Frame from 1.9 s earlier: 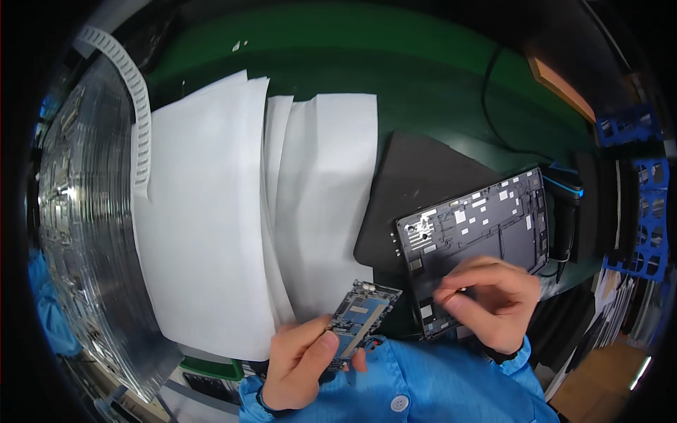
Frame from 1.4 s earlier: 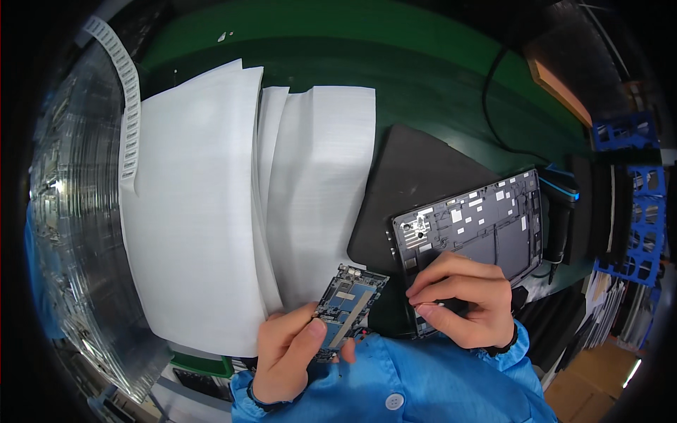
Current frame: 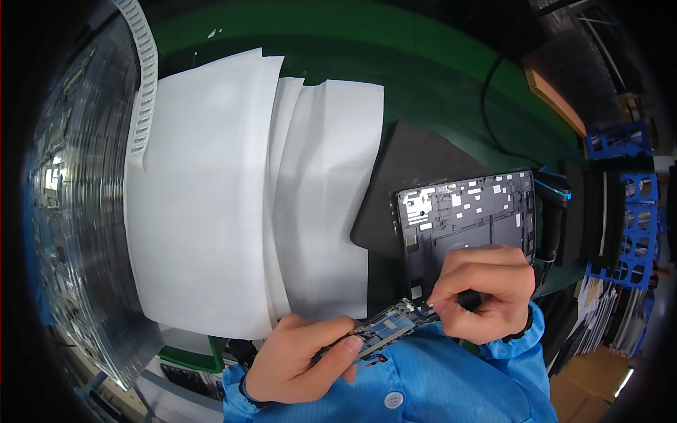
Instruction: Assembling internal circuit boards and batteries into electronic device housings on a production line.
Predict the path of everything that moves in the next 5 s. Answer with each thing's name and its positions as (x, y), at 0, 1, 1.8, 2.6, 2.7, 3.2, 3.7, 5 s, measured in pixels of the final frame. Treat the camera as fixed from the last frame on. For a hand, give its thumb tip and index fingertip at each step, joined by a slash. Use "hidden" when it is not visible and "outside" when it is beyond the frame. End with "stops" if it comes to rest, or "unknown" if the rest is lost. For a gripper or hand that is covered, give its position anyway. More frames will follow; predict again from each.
tablet back housing: (465, 231) (465, 231) (465, 231) (532, 259) (580, 198) outside (334, 7) (334, 7)
circuit board: (383, 330) (395, 348) (473, 216) (538, 282) (580, 238) (433, 5) (343, 7) (343, 7)
black foam pad: (415, 171) (415, 171) (415, 171) (517, 191) (548, 167) (426, 30) (363, 35) (363, 35)
stack of black foam pads: hidden hidden hidden outside outside outside (492, 3) (557, 53)
left hand: (357, 342)/(353, 355) (374, 354)/(363, 367) (404, 263)/(396, 183) (444, 366)/(447, 266) (437, 370)/(445, 285) (353, 354)/(354, 322) (320, 336)/(325, 313) (333, 328)/(336, 304)
right hand: (441, 304)/(442, 298) (437, 325)/(431, 320) (478, 295)/(484, 287) (585, 259)/(578, 248) (607, 231)/(600, 224) (480, 16)/(478, 13) (523, 33)/(505, 37) (614, 86)/(598, 80)

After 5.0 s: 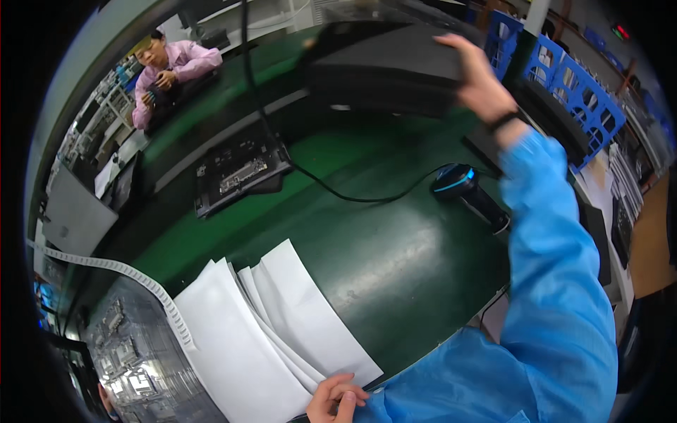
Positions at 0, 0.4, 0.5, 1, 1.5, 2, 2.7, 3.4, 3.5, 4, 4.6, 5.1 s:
stack of black foam pads: (386, 69) (523, 140) (531, 142) (518, 155) stops
strip of barcode labels: (132, 273) (132, 273) (132, 273) (132, 273) (132, 273) (130, 274) (149, 311) stops
tablet back housing: hidden hidden hidden (201, 398) (201, 398) (201, 398) (201, 398) (242, 362) (232, 364) (125, 398) (302, 292) (393, 313)
black foam pad: hidden hidden hidden hidden hidden hidden hidden (554, 126) (546, 121) (538, 110) (462, 299) hidden
small barcode label: hidden hidden hidden hidden hidden hidden (228, 400) hidden hidden hidden hidden (440, 287)
left hand: (359, 387)/(357, 372) (371, 397)/(370, 379) (381, 402)/(381, 390) (305, 402)/(287, 391) outside outside (252, 388)/(240, 380) (309, 417)/(297, 412) outside unknown
right hand: (438, 38)/(429, 47) (569, 154)/(561, 154) (579, 161)/(583, 151) (351, 340)/(346, 337) (316, 320)/(320, 315) (218, 333)/(228, 330) (248, 385)/(238, 376) (520, 151)/(524, 105) (531, 148)/(535, 103) (563, 123)/(553, 84) (504, 281)/(477, 254) (491, 258)/(488, 261)

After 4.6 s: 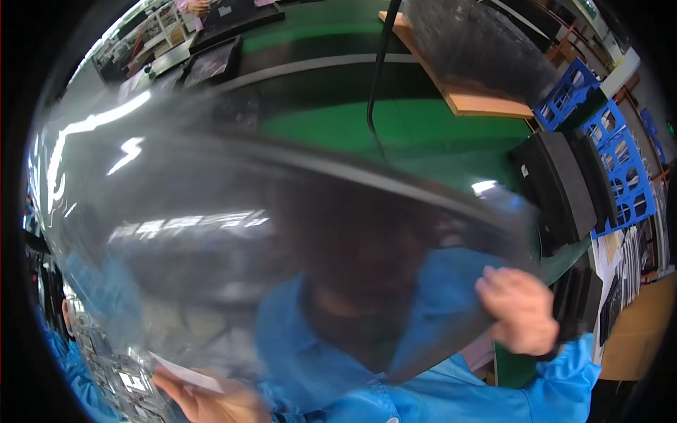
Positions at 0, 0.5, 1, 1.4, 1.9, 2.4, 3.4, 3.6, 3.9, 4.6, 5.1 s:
tablet back housing: (296, 259) (385, 308) (388, 295) (388, 295) (388, 295) (388, 295) (388, 295) (388, 295) (417, 281) (412, 299) (382, 291)
black foam pad: (465, 317) hidden hidden hidden hidden hidden hidden (348, 271) stops
circuit board: hidden hidden hidden (93, 360) (95, 304) (140, 328) (362, 360) (370, 359) (391, 386) (325, 406) (295, 393)
black and blue barcode scanner: (496, 220) (496, 220) (496, 220) (496, 220) (498, 218) (477, 312) (502, 223) stops
small barcode label: hidden (455, 302) (391, 320) (416, 312) (413, 308) (413, 308) (413, 308) (413, 308) hidden hidden hidden
left hand: (158, 380)/(162, 362) (324, 308)/(281, 278) (115, 391)/(98, 373) (115, 357)/(97, 335) (95, 299)/(88, 299) (163, 417)/(158, 407) (326, 349)/(332, 348) (320, 347)/(332, 337) (331, 346)/(360, 354) (278, 384)/(293, 377) (285, 389)/(311, 385)
right hand: (503, 310)/(490, 274) (497, 282)/(493, 284) (427, 298)/(432, 305) (458, 277)/(473, 278) (494, 226)/(495, 216) (483, 336)/(484, 320) (494, 239)/(500, 235) (481, 268)/(515, 216) (427, 326)/(429, 276) (456, 312)/(455, 293) (366, 363)/(358, 351)

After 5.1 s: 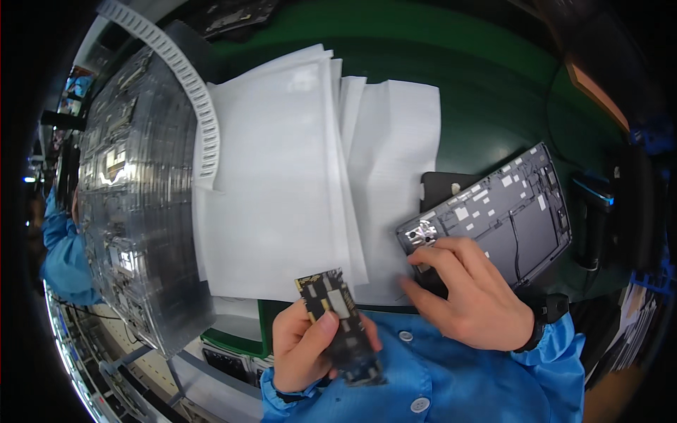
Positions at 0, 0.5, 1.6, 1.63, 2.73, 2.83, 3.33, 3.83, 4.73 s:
tablet back housing: (489, 222) (474, 218) stops
circuit board: (341, 326) (317, 301) (379, 311) (377, 294) (386, 335) (385, 334) (383, 334) (387, 328) (389, 334)
left hand: (328, 317)/(357, 317) (303, 294)/(330, 280) (370, 328)/(372, 302) (370, 321)/(371, 296) (369, 335)/(391, 308) (364, 331)/(388, 305) (363, 327)/(384, 305) (367, 327)/(383, 306) (364, 324)/(386, 311)
right hand: (428, 306)/(427, 288) (424, 311)/(424, 297) (450, 325)/(453, 319) (451, 321)/(455, 315) (437, 330)/(441, 325) (438, 328)/(444, 322) (432, 328)/(442, 322) (433, 325)/(445, 317) (442, 324)/(437, 318)

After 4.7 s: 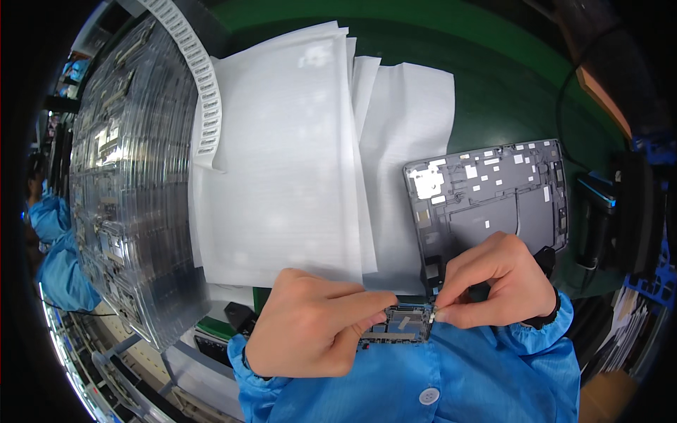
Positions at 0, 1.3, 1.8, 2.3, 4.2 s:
strip of barcode labels: (204, 72) (204, 72) (165, 24) (166, 27) (190, 50)
tablet back housing: (487, 206) (432, 9) outside outside outside
black foam pad: (545, 260) (469, 49) (424, 15) (435, 15) (442, 22)
circuit board: (394, 325) (417, 6) outside outside outside
left hand: (366, 314)/(389, 300) (220, 240)/(210, 212) (235, 166)/(216, 158) (243, 176)/(229, 165) (295, 333)/(293, 326)
right hand: (446, 315)/(441, 309) (506, 27)/(506, 24) (459, 1)/outside (474, 8)/(498, 5) unknown

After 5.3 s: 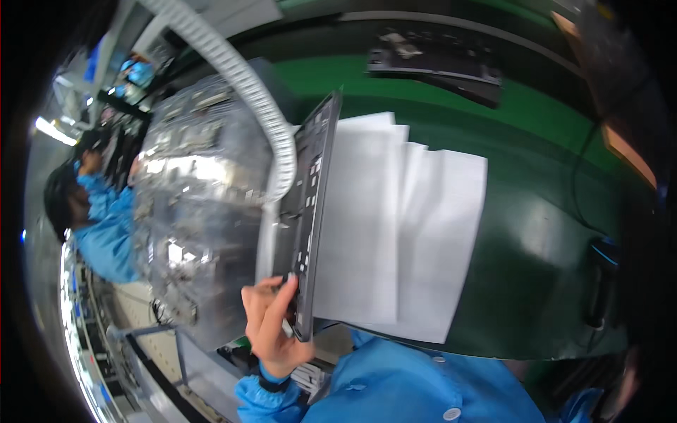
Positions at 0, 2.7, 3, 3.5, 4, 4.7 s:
black and blue barcode scanner: (603, 275) (603, 257) (554, 306) (525, 316) (525, 321) (580, 245)
tablet back housing: (312, 211) (473, 270) stops
circuit board: hidden (138, 212) (121, 215) (416, 295) (444, 271) hidden
left hand: (298, 312)/(292, 275) (152, 213)/(142, 208) (130, 210)/(126, 206) (351, 314)/(351, 299) (401, 279)/(407, 266) (378, 281)/(378, 287)
right hand: (637, 338)/(652, 312) (596, 268)/(598, 260) (542, 340)/(550, 315) (511, 348)/(514, 329) (506, 351)/(509, 327) (570, 266)/(571, 267)

